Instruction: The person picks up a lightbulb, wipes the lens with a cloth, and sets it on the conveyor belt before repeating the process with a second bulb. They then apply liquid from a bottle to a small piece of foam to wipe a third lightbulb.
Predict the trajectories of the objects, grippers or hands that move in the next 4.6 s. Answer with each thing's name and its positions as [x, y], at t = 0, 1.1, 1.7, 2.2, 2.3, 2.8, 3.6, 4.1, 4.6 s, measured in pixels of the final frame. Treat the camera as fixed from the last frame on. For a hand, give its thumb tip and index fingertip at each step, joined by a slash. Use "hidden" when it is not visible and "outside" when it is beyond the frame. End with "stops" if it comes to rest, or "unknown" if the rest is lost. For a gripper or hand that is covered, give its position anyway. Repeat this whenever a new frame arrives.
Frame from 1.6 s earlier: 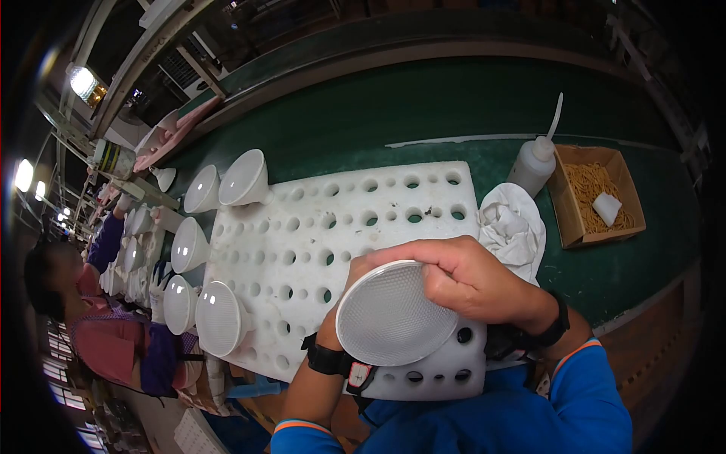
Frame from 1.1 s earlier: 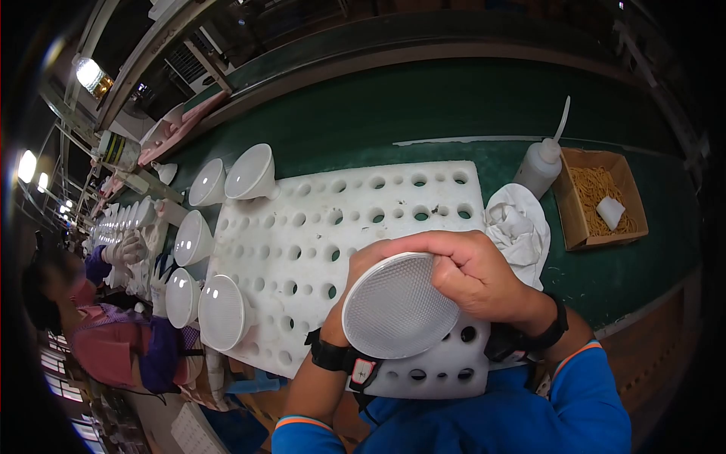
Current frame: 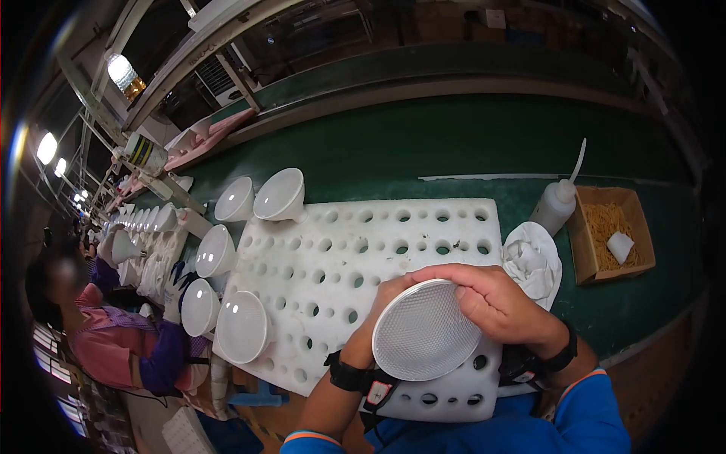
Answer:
white reflector lightbulb: [425, 329] [427, 327] [407, 310] [418, 307] [418, 307] [413, 312] [421, 306] [421, 320] [413, 298]
white cloth: [531, 263] [531, 263] [517, 285] [538, 255] [537, 267] [451, 295] [490, 275] [425, 340] [426, 340]
left hand: [425, 294]/[433, 285] [433, 299]/[435, 287] [414, 296]/[425, 284] [430, 308]/[436, 291] [432, 308]/[437, 291] [433, 306]/[437, 290] [428, 295]/[428, 280] stops
right hand: [452, 307]/[416, 277] [442, 280]/[416, 283] [519, 283]/[509, 247] [544, 247]/[541, 219] [534, 254]/[532, 211] [449, 293]/[426, 260] [477, 258]/[458, 249] [430, 335]/[408, 286] [413, 325]/[413, 274]

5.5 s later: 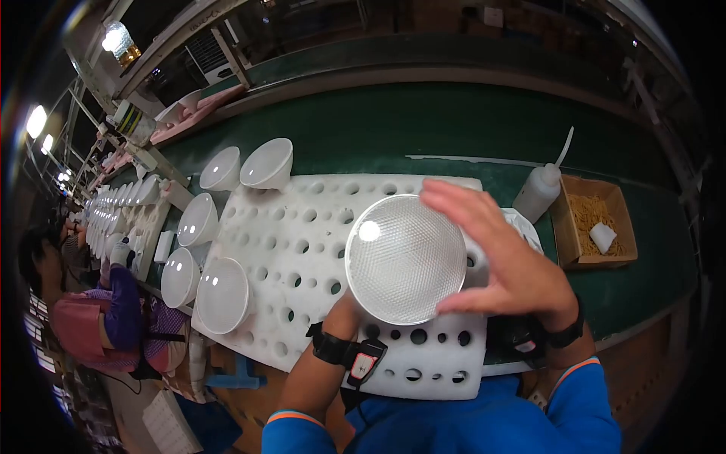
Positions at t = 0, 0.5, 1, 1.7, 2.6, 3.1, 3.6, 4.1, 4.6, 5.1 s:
white reflector lightbulb: [405, 259] [425, 258] [415, 236] [430, 214] [404, 212] [428, 216] [432, 216] [409, 223] [368, 239] [368, 239]
small white foam piece: [602, 237] [602, 237] [602, 237] [602, 237] [603, 239] [619, 192] [447, 189] [461, 197] [505, 226] [451, 225]
left hand: [414, 260]/[413, 251] [389, 254]/[384, 252] [384, 249]/[365, 213] [392, 240]/[382, 217] [360, 234]/[358, 225] [394, 247]/[374, 232] [406, 256]/[390, 246] [382, 230]/[365, 222] [466, 252]/[457, 236] [453, 244]/[446, 244]
right hand: [441, 296]/[426, 203] [430, 220]/[418, 196] [441, 274]/[427, 179] [466, 219]/[462, 179] [605, 226]/[609, 221] [620, 208]/[620, 189] [456, 215]/[449, 195] [476, 210]/[465, 177] [518, 242]/[511, 216] [537, 211]/[564, 181]

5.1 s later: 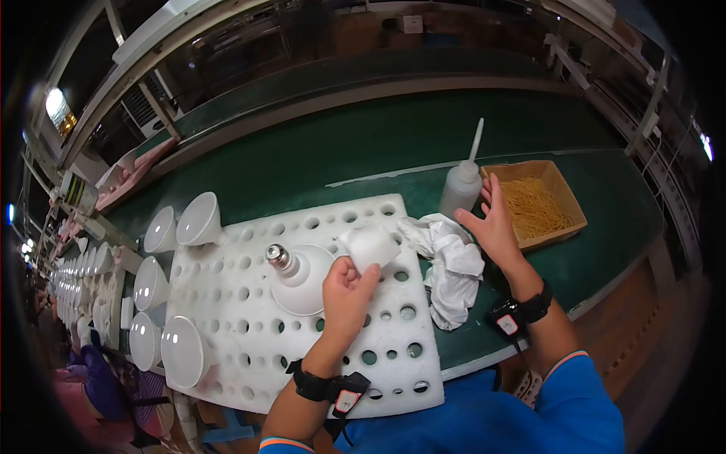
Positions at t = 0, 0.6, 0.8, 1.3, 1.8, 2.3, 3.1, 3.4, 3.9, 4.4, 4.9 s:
white reflector lightbulb: [299, 277] [299, 277] [299, 277] [299, 277] [299, 277] [299, 277] [299, 277] [308, 274] [341, 222] [348, 225] [348, 229]
small white foam piece: [370, 246] [351, 241] [349, 241] [357, 241] [355, 243] [364, 245] [346, 202] [358, 199] [349, 229] [345, 228] [364, 211]
plastic squeeze bottle: [461, 191] [446, 304] [439, 315] [438, 318] [446, 264] [453, 181] stops
left hand: [373, 265]/[368, 267] [362, 260]/[357, 259] [361, 259]/[356, 257] [364, 260]/[360, 259] [367, 261]/[361, 261] [370, 263]/[367, 262] [312, 261]/[314, 267] [293, 247]/[272, 238] [331, 268]/[310, 259] [342, 275]/[325, 264] [309, 260]/[302, 260]
right hand: [460, 210]/[484, 173] [451, 331]/[422, 278] [434, 341]/[415, 298] [434, 337]/[417, 295] [439, 284]/[429, 234] [452, 190]/[465, 153] [366, 219]/[355, 184] [373, 212]/[361, 179] [371, 243]/[350, 226] [368, 246]/[353, 229] [391, 232]/[369, 209]

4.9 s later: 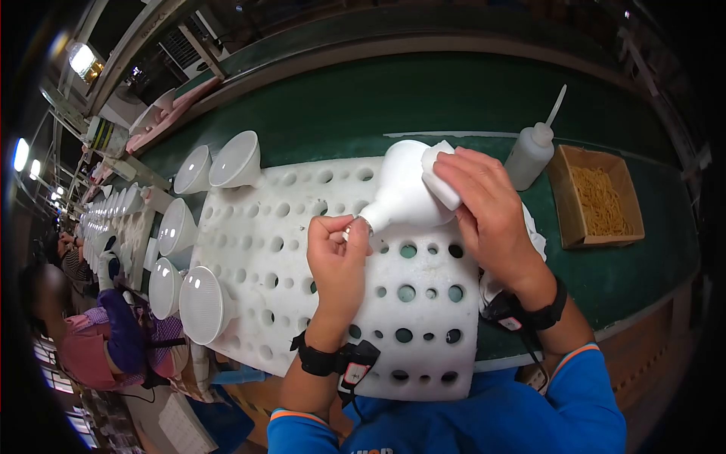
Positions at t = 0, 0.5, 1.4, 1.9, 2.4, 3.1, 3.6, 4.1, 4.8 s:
small white foam piece: [439, 175] [442, 171] [407, 216] [428, 184] [447, 176] [431, 180] [450, 171] [448, 170] [447, 176]
left hand: [361, 221]/[351, 220] [402, 245]/[384, 236] [395, 245]/[377, 231] [406, 250]/[393, 237] [375, 228]/[359, 219] [399, 245]/[390, 231] [374, 227]/[358, 215] [407, 253]/[398, 236] [396, 242]/[374, 231]
right hand: [461, 203]/[443, 173] [456, 199]/[440, 177] [437, 230]/[416, 206] [450, 210]/[432, 186] [463, 203]/[444, 176] [454, 204]/[434, 186] [472, 195]/[451, 169] [462, 196]/[445, 174] [465, 203]/[442, 184]

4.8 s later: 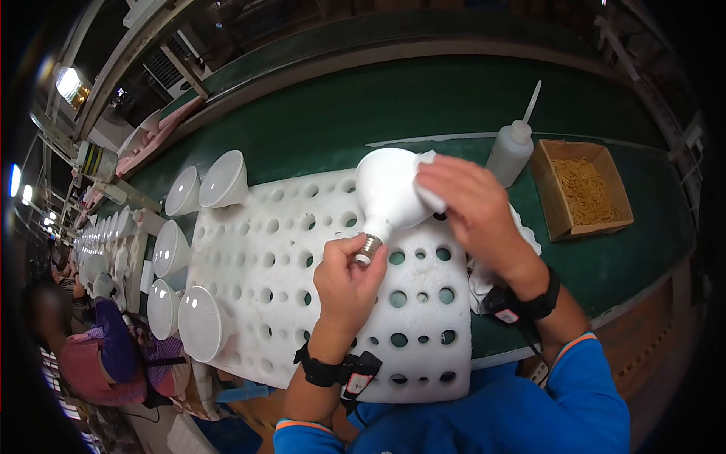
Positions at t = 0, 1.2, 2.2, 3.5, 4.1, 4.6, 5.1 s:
white reflector lightbulb: [390, 192] [400, 192] [387, 197] [395, 196] [390, 205] [396, 210] [371, 227]
white cloth: [508, 252] [508, 252] [506, 249] [479, 157] [345, 154] [447, 176] [346, 197]
small white foam piece: [428, 182] [433, 170] [576, 207] stops
left hand: [381, 249]/[359, 240] [375, 249]/[360, 238] [335, 233]/[330, 221] [357, 235]/[348, 232] [371, 244]/[354, 235] [338, 237]/[335, 234] [360, 247]/[340, 243]
right hand: [445, 206]/[421, 190] [465, 200]/[444, 177] [497, 240]/[482, 208] [481, 155]/[476, 135] [371, 141]/[371, 140] [450, 171]/[431, 163] [371, 203]/[358, 180]

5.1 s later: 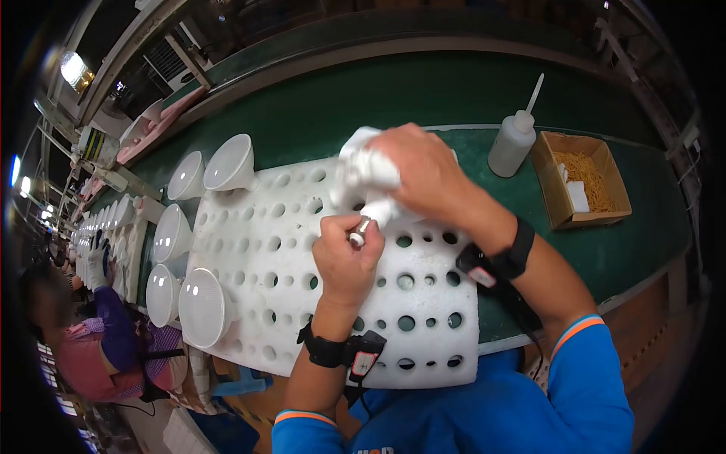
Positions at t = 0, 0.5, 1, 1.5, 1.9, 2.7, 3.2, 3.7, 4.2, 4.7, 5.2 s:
white reflector lightbulb: [383, 204] [391, 190] [403, 187] [385, 187] [380, 180] [355, 186] [406, 214] [308, 199] [374, 216] [383, 235] [388, 222]
white cloth: [365, 168] [456, 190] [465, 143] [373, 126] [435, 127] [373, 153] [395, 185] [415, 241] [539, 233] stops
left hand: [373, 224]/[352, 221] [326, 211]/[329, 213] [368, 224]/[348, 218] [348, 211]/[336, 217] [336, 208]/[327, 217] [323, 194]/[312, 201] [362, 204]/[352, 205] [321, 212]/[339, 185] [340, 202]/[367, 185] [346, 200]/[381, 187] [344, 192]/[384, 180]
right hand: [383, 182]/[371, 159] [445, 185]/[429, 185] [461, 169]/[454, 130] [387, 133]/[385, 114] [436, 139]/[437, 111] [409, 174]/[392, 136] [421, 185]/[395, 159] [438, 249]/[409, 212] [408, 278]/[399, 151] [397, 260]/[394, 158] [404, 279]/[399, 149]

